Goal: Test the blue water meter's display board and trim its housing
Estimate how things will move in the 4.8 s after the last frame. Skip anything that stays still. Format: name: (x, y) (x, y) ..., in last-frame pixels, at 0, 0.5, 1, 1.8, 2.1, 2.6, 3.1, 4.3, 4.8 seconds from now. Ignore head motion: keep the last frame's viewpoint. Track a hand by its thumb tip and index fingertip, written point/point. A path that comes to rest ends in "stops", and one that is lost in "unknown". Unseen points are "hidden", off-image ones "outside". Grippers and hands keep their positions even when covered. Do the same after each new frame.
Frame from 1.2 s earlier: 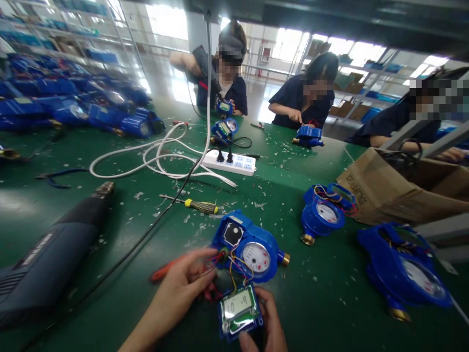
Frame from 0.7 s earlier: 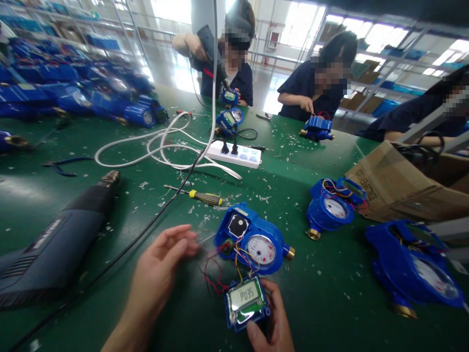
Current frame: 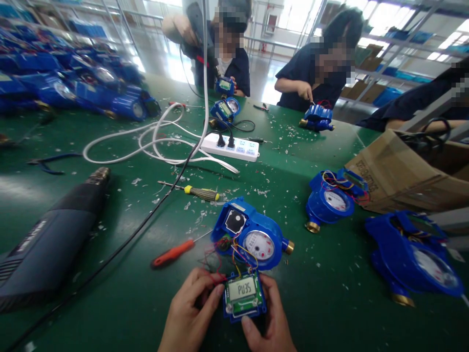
left hand: (221, 287)/(224, 282) (219, 285)/(219, 288) (217, 281)/(218, 289) (199, 274)/(203, 276) (216, 283)/(218, 296) (220, 275)/(219, 280) (226, 267)/(222, 272) (229, 274)/(219, 293) (224, 268)/(216, 294)

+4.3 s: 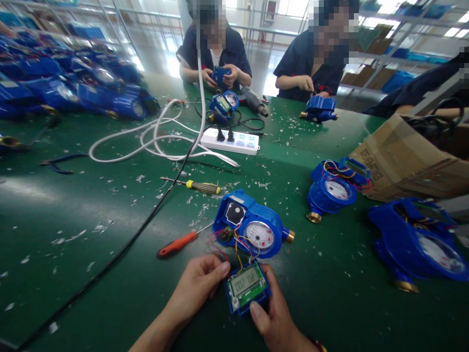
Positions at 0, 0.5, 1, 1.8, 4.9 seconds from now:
left hand: (230, 262)/(221, 280) (226, 256)/(219, 281) (220, 252)/(224, 263) (210, 245)/(215, 255) (222, 261)/(233, 257)
right hand: (251, 305)/(254, 269) (250, 305)/(253, 268) (248, 307)/(253, 267) (249, 306)/(252, 268) (236, 303)/(241, 272)

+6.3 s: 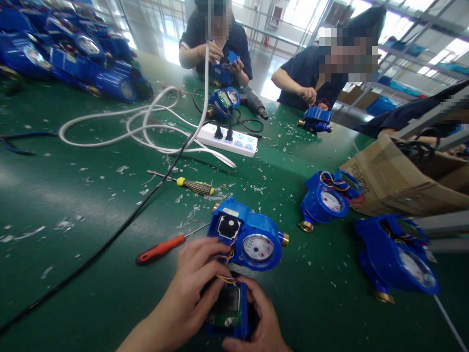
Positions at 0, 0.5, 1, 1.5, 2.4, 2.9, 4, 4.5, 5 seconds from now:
left hand: (218, 276)/(228, 281) (210, 269)/(224, 259) (206, 276)/(219, 270) (213, 274)/(222, 277) (208, 277)/(221, 280) (211, 278)/(221, 283) (208, 279)/(215, 281) (208, 280)/(217, 283) (209, 283)/(219, 286)
right hand: (226, 351)/(237, 281) outside/(237, 280) (235, 349)/(235, 280) (243, 336)/(239, 279) (227, 294)/(226, 285) (231, 287)/(224, 290) (231, 286)/(227, 290) (231, 286)/(222, 289) (227, 285)/(223, 293)

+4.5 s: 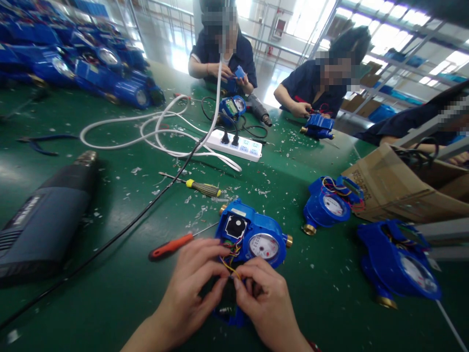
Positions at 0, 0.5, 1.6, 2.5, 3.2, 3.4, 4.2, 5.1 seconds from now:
LCD display board in blue housing: (229, 303) (231, 307) (231, 304) (229, 308) (229, 309) (228, 307) (226, 312) (225, 312)
left hand: (217, 276)/(226, 278) (219, 277)/(228, 280) (221, 278)/(227, 278) (226, 277)/(230, 280) (224, 276)/(224, 281) (223, 278)/(226, 279) (222, 282)/(230, 285) (223, 284)/(232, 284)

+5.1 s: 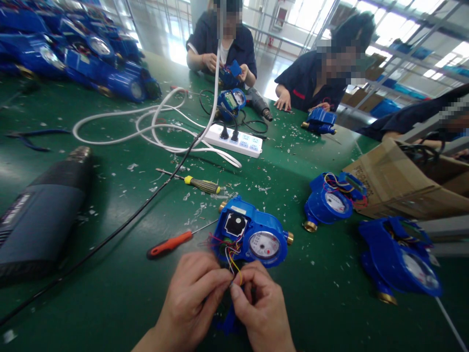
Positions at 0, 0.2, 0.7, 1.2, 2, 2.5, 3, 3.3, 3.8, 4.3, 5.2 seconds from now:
LCD display board in blue housing: (225, 312) (225, 312) (227, 312) (225, 307) (226, 305) (225, 310) (224, 307) (226, 300) (226, 301) (227, 299) (235, 289)
left hand: (222, 283)/(231, 283) (222, 284)/(230, 278) (223, 281)/(231, 282) (214, 276)/(218, 274) (219, 280)/(225, 278) (218, 279)/(228, 278) (221, 280)/(220, 283) (218, 272)/(219, 275) (218, 270)/(220, 272) (214, 264)/(214, 265) (198, 246)/(196, 230)
right hand: (235, 287)/(232, 292) (237, 283)/(233, 291) (236, 287)/(231, 286) (238, 287)/(234, 288) (239, 282)/(234, 283) (235, 287)/(231, 291) (237, 286)/(233, 287) (244, 274)/(245, 273) (246, 271)/(239, 263) (247, 269)/(238, 265) (279, 261)/(300, 242)

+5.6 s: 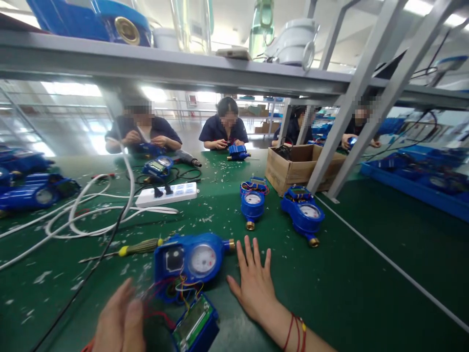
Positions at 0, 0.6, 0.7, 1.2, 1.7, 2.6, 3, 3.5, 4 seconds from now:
blue water meter body with white dial: (191, 261) (199, 250) (201, 245) (204, 232) stops
LCD display board in blue housing: (196, 326) (209, 301) (210, 291) (210, 274) (215, 275) stops
right hand: (228, 275)/(238, 242) (218, 272)/(229, 238) (219, 265)/(229, 234) (219, 253)/(231, 223) (242, 229)/(252, 207) (242, 230)/(250, 209) stops

